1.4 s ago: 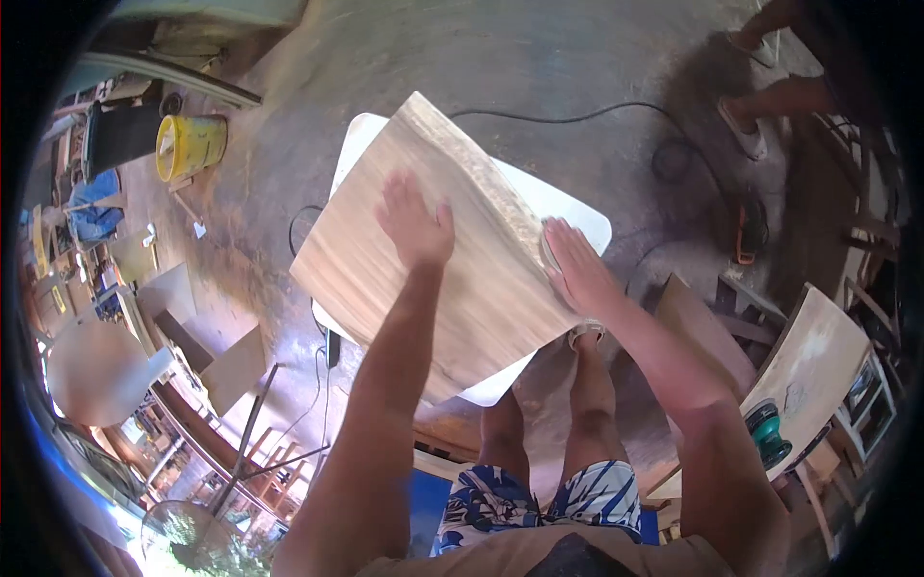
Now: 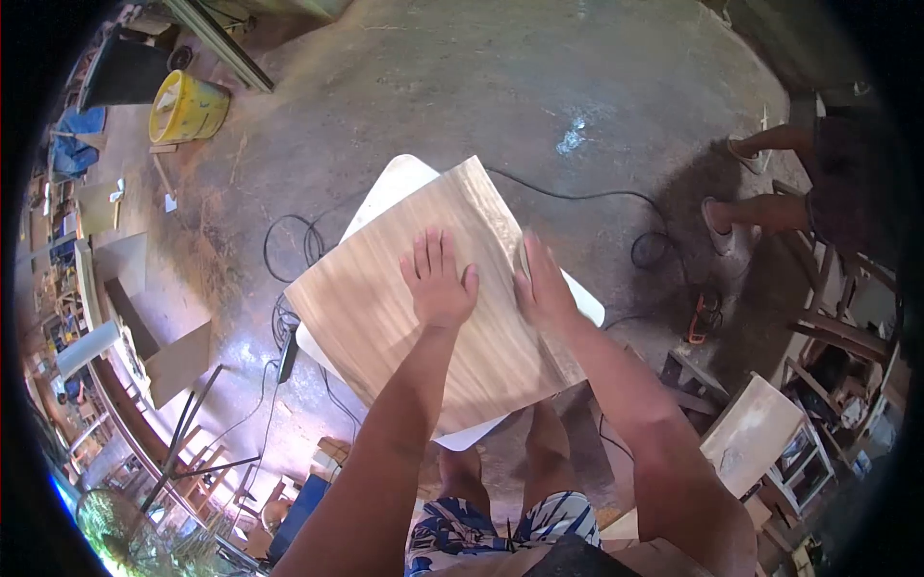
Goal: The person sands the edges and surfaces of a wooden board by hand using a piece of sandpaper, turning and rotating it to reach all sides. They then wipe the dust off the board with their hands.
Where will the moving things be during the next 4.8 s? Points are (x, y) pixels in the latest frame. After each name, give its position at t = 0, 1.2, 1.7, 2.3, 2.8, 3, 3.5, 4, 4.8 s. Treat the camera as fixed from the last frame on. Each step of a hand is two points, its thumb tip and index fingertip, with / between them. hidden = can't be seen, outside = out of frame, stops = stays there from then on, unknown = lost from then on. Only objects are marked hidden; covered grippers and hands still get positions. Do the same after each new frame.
small piece of sandpaper: (524, 263) (557, 334) (559, 331) (528, 267) (497, 208) (483, 184) (556, 329) (570, 348) (494, 201)
right hand: (519, 276)/(528, 236) (552, 344)/(561, 311) (551, 341)/(557, 305) (482, 209)/(490, 172) unknown

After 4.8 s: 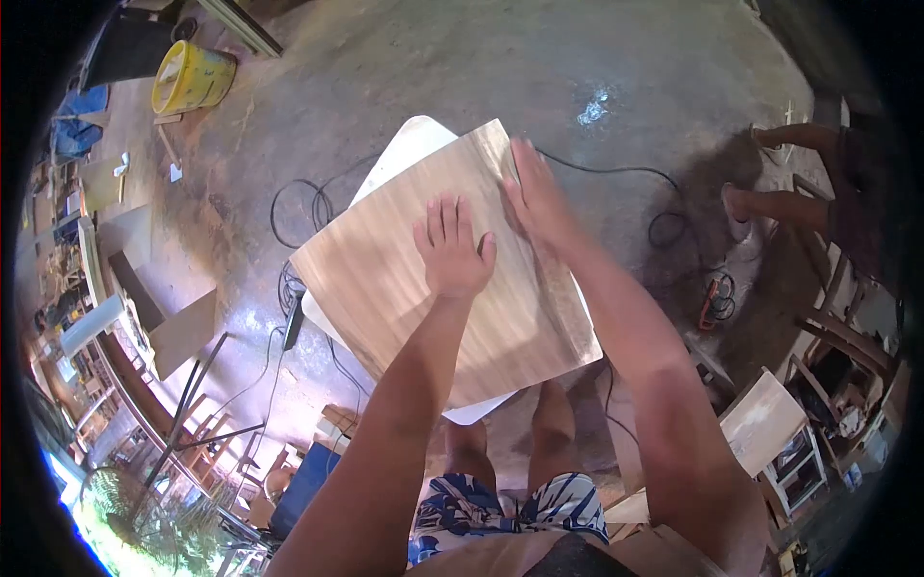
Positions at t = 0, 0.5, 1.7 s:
small piece of sandpaper: (515, 167) (567, 288) (579, 316)
left hand: (487, 237)/(460, 199) (487, 236)/(462, 199) (543, 252)/(557, 216)
right hand: (506, 180)/(515, 143) (562, 303)/(577, 265) (574, 335)/(588, 301)

